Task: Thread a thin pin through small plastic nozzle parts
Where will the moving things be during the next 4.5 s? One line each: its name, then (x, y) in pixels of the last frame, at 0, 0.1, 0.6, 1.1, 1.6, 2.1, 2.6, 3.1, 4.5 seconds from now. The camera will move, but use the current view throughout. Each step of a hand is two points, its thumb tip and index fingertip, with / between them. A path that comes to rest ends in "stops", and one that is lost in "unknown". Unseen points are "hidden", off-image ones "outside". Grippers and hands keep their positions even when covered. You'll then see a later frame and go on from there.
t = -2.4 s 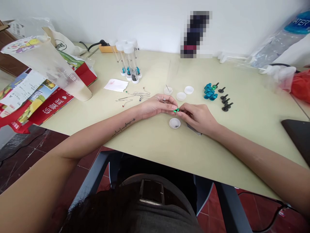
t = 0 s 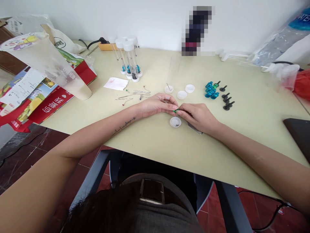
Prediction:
green and black plastic nozzle with thin pin: (176, 111) (176, 111) (178, 106) stops
left hand: (178, 108)/(179, 107) (178, 108)/(179, 107) (177, 103)/(177, 103) (176, 102)/(177, 102) (176, 103)/(176, 101) (177, 100)/(177, 99) (178, 100)/(177, 100) (177, 102)/(177, 100) (177, 103)/(176, 101)
right hand: (179, 112)/(182, 114) (179, 112)/(182, 114) (178, 112)/(180, 108) (180, 108)/(180, 107) (181, 108)/(182, 102) (183, 107)/(182, 102) (185, 106)/(182, 104) (184, 108)/(182, 103) (182, 110)/(180, 103)

